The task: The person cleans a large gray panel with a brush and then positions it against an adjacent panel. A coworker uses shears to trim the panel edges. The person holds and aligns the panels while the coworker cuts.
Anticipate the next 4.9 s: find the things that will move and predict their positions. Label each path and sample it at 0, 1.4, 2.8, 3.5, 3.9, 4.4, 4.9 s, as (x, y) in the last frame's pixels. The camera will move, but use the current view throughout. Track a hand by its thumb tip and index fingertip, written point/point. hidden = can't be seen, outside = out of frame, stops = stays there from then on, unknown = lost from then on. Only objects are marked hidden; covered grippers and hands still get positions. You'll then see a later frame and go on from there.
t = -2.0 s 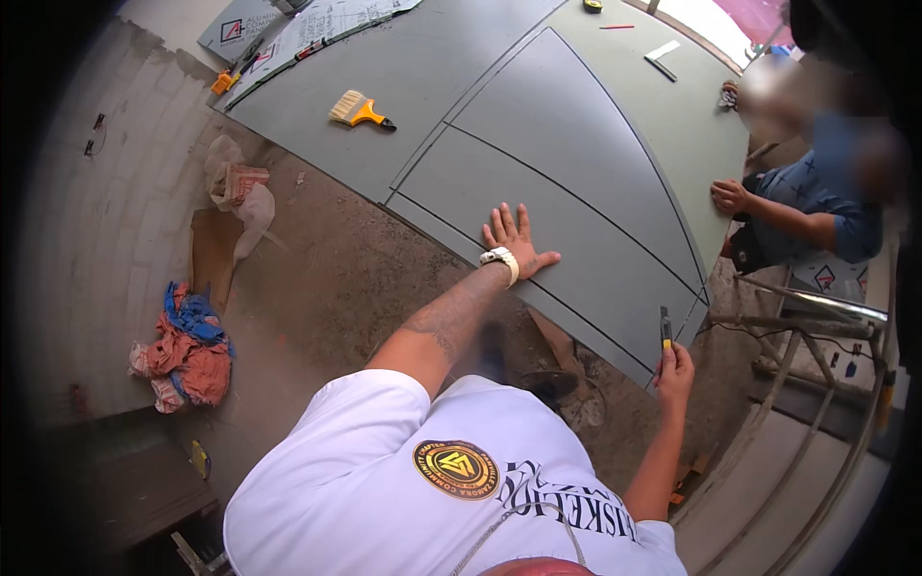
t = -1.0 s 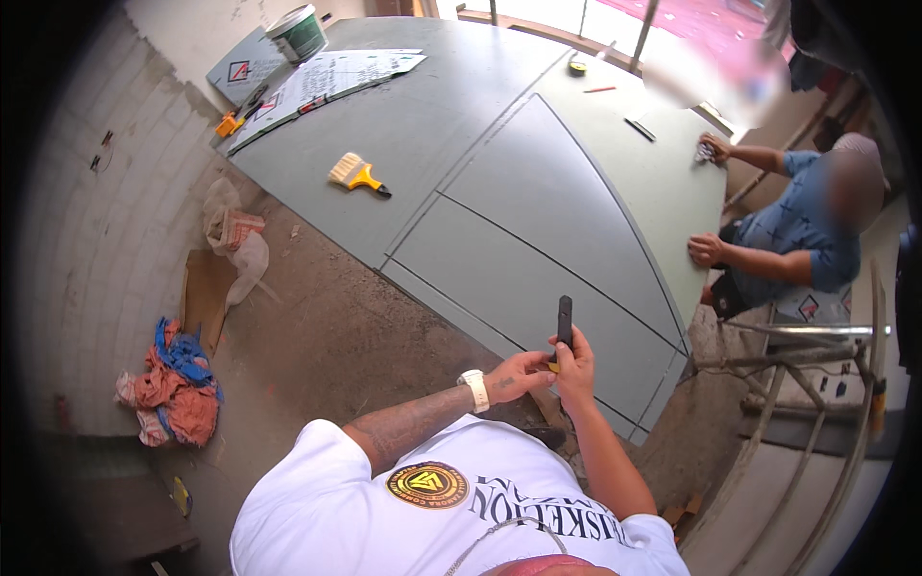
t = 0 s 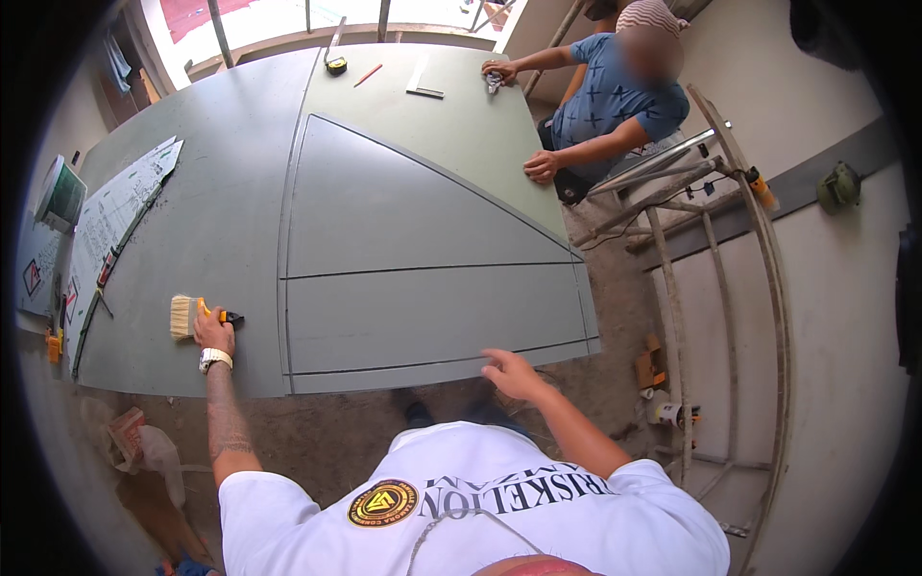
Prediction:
yellow-handled paintbrush: (203, 317) (534, 287) (599, 246) (591, 286) (599, 330) (619, 342) (619, 328)
left hand: (225, 329)/(220, 312) (451, 293)/(440, 272) (372, 308)/(352, 291) stops
right hand: (486, 375)/(485, 359) (538, 285)/(540, 273) (600, 253)/(599, 245) (590, 290)/(590, 281) (603, 330)/(599, 319) (621, 352)/(611, 337) (621, 336)/(616, 322)

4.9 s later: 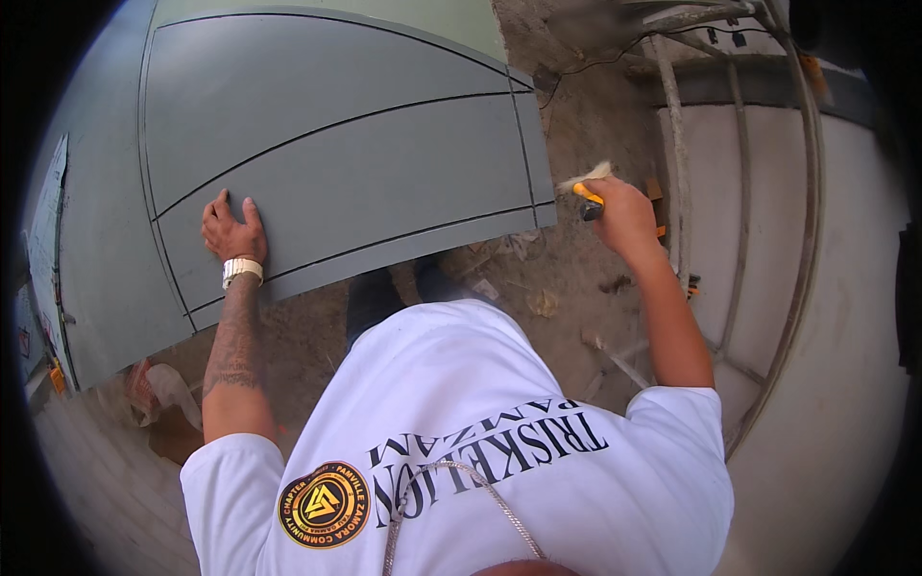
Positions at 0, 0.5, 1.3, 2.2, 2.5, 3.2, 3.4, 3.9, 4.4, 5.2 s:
yellow-handled paintbrush: (589, 192) (577, 181) (578, 220) (581, 259) (575, 283) (567, 266) (570, 262) (548, 186) (387, 156) (511, 96)
left hand: (247, 201)/(223, 189) (248, 203)/(224, 191) (247, 203)/(223, 192) (383, 330)/(382, 330) (394, 336)/(396, 336) (373, 342)/(373, 338) (373, 324)/(376, 324) (336, 328)/(330, 322) (248, 303)/(249, 290) (220, 220)/(208, 206)
right hand: (590, 204)/(584, 183) (563, 189)/(567, 177) (568, 223)/(563, 202) (572, 265)/(575, 250) (567, 289)/(569, 276) (560, 269)/(561, 257) (562, 268)/(562, 257) (539, 189)/(541, 163) (386, 160)/(394, 138) (509, 92)/(524, 89)

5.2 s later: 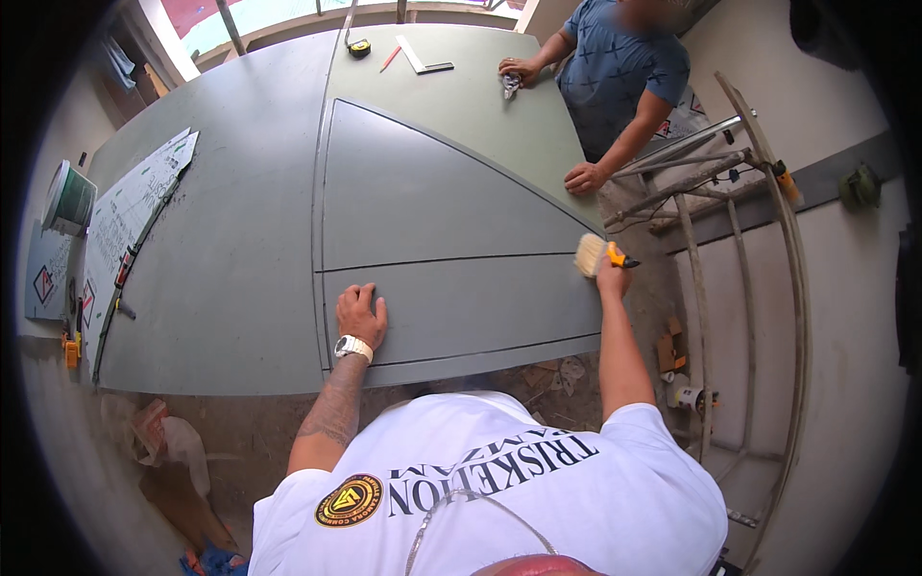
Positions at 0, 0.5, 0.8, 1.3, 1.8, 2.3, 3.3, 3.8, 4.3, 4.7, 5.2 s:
yellow-handled paintbrush: (605, 256) (522, 221) (636, 255) (559, 237) (471, 151) (563, 176) (620, 222) (612, 268) (554, 287) (544, 292) (485, 287)
left hand: (380, 303)/(371, 287) (379, 301)/(369, 284) (382, 304)/(370, 287) (383, 302)/(371, 287) (383, 310)/(369, 293) (383, 305)/(370, 287) (384, 303)/(370, 285) (383, 303)/(367, 285) (222, 172)/(158, 188) unknown
right hand: (605, 253)/(611, 251) (521, 219)/(528, 208) (635, 250)/(643, 246) (559, 231)/(560, 224) (473, 155)/(471, 139) (560, 181)/(557, 167) (620, 227)/(618, 217) (606, 272)/(613, 253) (546, 296)/(544, 277) (536, 299)/(536, 278) (486, 295)/(478, 279)

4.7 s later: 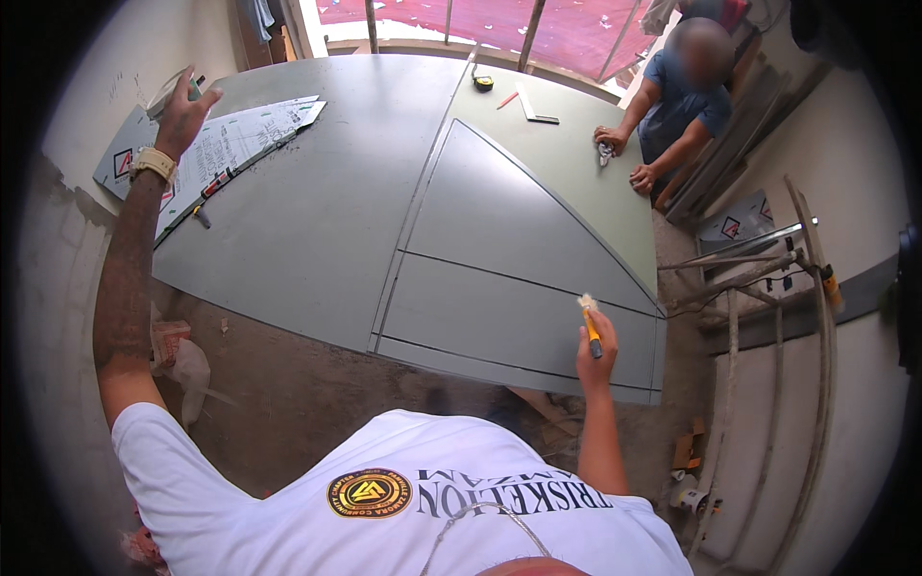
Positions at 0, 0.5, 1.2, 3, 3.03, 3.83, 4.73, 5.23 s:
yellow-handled paintbrush: (592, 325) (544, 301) (537, 319) (520, 318) stops
left hand: (215, 90)/(189, 66) (147, 97)/(100, 101) (95, 132)/(67, 149) (445, 363)/(444, 313) (445, 362)/(445, 313) (340, 135)/(285, 115) (351, 222)/(346, 224) (392, 274)/(397, 259)
right hand: (583, 331)/(589, 311) (543, 309)/(540, 291) (532, 326)/(532, 310) (520, 326)/(518, 323) (519, 325)/(518, 323) (522, 323)/(517, 314) (516, 323)/(511, 314) (516, 330)/(510, 316)

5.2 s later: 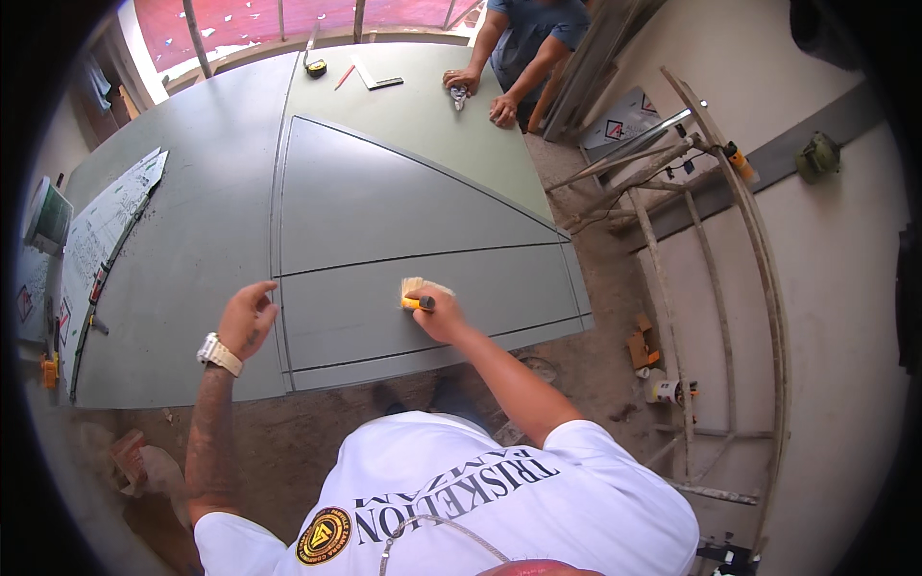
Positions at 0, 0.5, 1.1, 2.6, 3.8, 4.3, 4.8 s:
yellow-handled paintbrush: (418, 298) (371, 323) (559, 229) (385, 295) (498, 217) (560, 223) (577, 228)
left hand: (272, 308)/(272, 290) (343, 382)/(341, 324) (340, 384)/(335, 327) (389, 306)/(378, 293) (402, 312)/(384, 283) stops
right hand: (417, 311)/(407, 298) (389, 341)/(360, 334) (571, 231)/(567, 217) (459, 281)/(460, 262) (513, 227)/(516, 222) (569, 230)/(575, 227) (581, 231)/(588, 230)

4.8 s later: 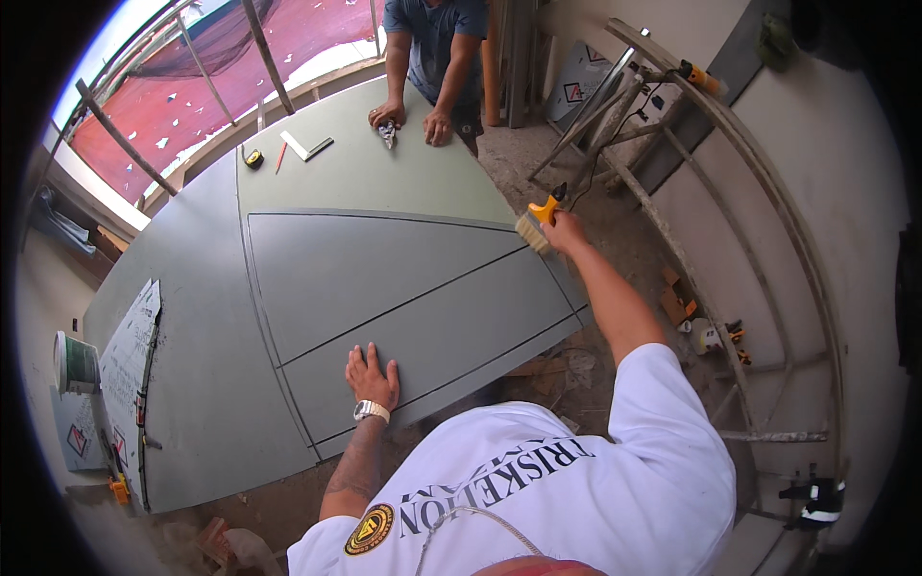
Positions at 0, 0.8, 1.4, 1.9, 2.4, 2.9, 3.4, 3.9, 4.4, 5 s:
yellow-handled paintbrush: (540, 220) (417, 365) (298, 284) (235, 216) (238, 295) (268, 369) (255, 325) (259, 398) (260, 385) (263, 375)
gray angled panel with black grooves: (396, 305) (396, 305) (396, 305) (396, 305) (396, 305) (396, 305) (396, 305) (379, 307) stops
left hand: (392, 363)/(371, 344) (415, 377)/(398, 348) (302, 290)/(292, 286) (237, 220)/(229, 210) (239, 295)/(234, 287) (263, 366)/(259, 364) (255, 333)/(254, 331) (265, 405)/(261, 407) (264, 394)/(259, 393) (261, 384)/(260, 384)
right hand: (544, 222)/(554, 217) (435, 357)/(427, 350) (438, 334)/(437, 307) (446, 341)/(443, 314) (436, 335)/(432, 308) (433, 329)/(429, 303) (439, 321)/(435, 297) (437, 315)/(435, 292) (435, 313)/(431, 289) (432, 312)/(427, 288)

